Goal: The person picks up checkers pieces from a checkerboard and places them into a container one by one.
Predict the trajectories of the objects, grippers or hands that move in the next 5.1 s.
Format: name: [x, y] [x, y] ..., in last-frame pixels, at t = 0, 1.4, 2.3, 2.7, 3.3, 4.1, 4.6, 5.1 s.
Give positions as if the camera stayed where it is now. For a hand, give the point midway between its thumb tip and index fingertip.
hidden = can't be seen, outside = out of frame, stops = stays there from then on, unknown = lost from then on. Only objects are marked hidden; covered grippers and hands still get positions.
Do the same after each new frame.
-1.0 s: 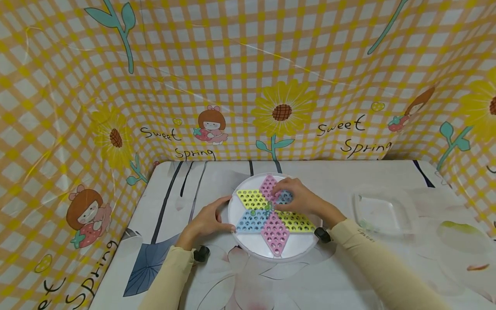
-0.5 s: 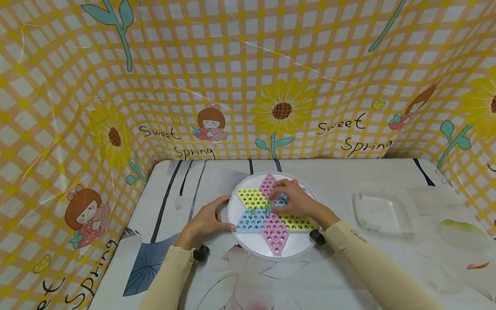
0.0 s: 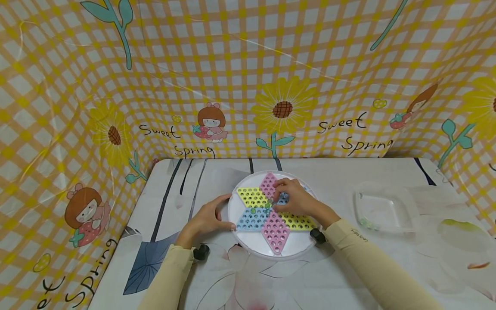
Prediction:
clear glass marble: [273, 203] [329, 181] [389, 187] [383, 191] [374, 196] stops
right hand: [287, 205] [341, 182] [399, 189] [400, 193] [398, 190] [372, 168] [333, 166] [305, 173]

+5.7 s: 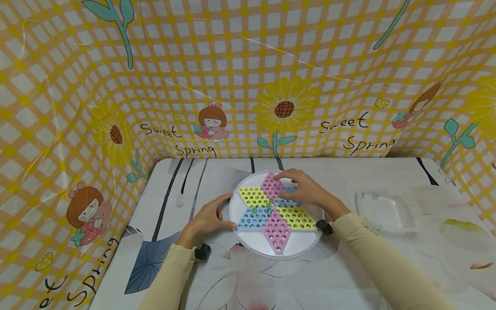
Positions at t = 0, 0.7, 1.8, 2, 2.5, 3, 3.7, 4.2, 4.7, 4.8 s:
pale green glass marble: [270, 201] [270, 201] [271, 196] [277, 189] [291, 180] [311, 175] [353, 173] [384, 176] [401, 186] [403, 189]
right hand: [289, 187] [284, 200] [287, 194] [291, 190] [305, 182] [324, 177] [365, 173] [395, 176] [410, 187] [412, 190]

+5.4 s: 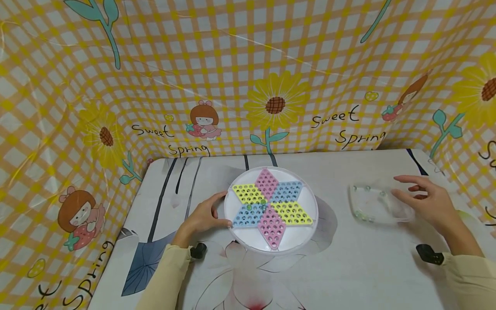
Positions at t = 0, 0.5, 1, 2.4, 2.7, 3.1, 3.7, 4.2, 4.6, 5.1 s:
right hand: [402, 185] [401, 184] [392, 174] [300, 167] [285, 172] [270, 179] [261, 200] [262, 206] stops

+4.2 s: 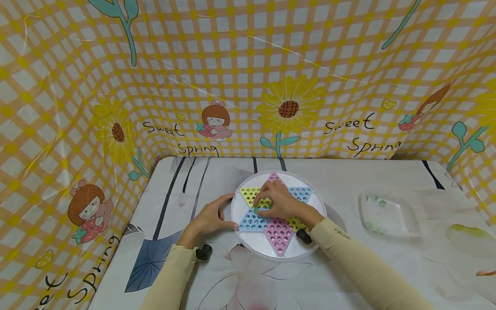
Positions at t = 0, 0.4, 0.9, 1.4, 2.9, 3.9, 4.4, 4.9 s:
green glass marble: [256, 210] [256, 210] [256, 210] [257, 202] [320, 180] [414, 204] [397, 217] [397, 217]
right hand: [269, 210] [269, 211] [269, 212] [270, 204] [331, 182] [417, 202] [414, 203] [413, 202]

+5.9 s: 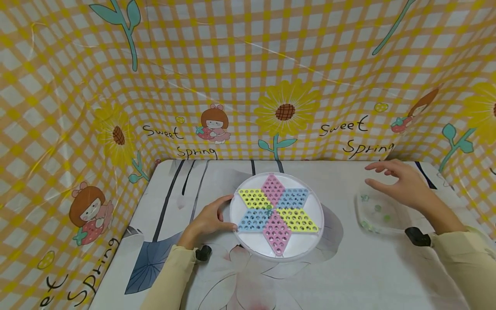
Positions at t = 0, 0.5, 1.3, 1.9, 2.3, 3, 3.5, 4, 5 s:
green glass marble: [269, 208] [269, 208] [269, 208] [269, 208] [268, 207] [269, 207] [271, 196] [287, 183] [360, 177]
right hand: [377, 176] [340, 173] [291, 184] [282, 204] [282, 207] [282, 207] [285, 197] [299, 185] [369, 179]

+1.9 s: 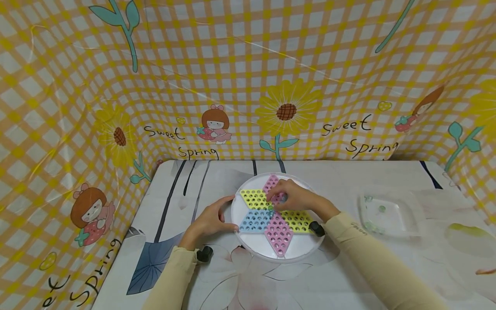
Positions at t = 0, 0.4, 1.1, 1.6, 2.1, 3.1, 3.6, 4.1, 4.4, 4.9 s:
green glass marble: [270, 208] [270, 208] [270, 207] [272, 197] [289, 184] [363, 178] [393, 189] [399, 196] [399, 203] [400, 219]
right hand: [283, 204] [284, 208] [283, 207] [287, 197] [301, 185] [372, 179] [401, 190] [407, 196] [407, 195] [405, 193]

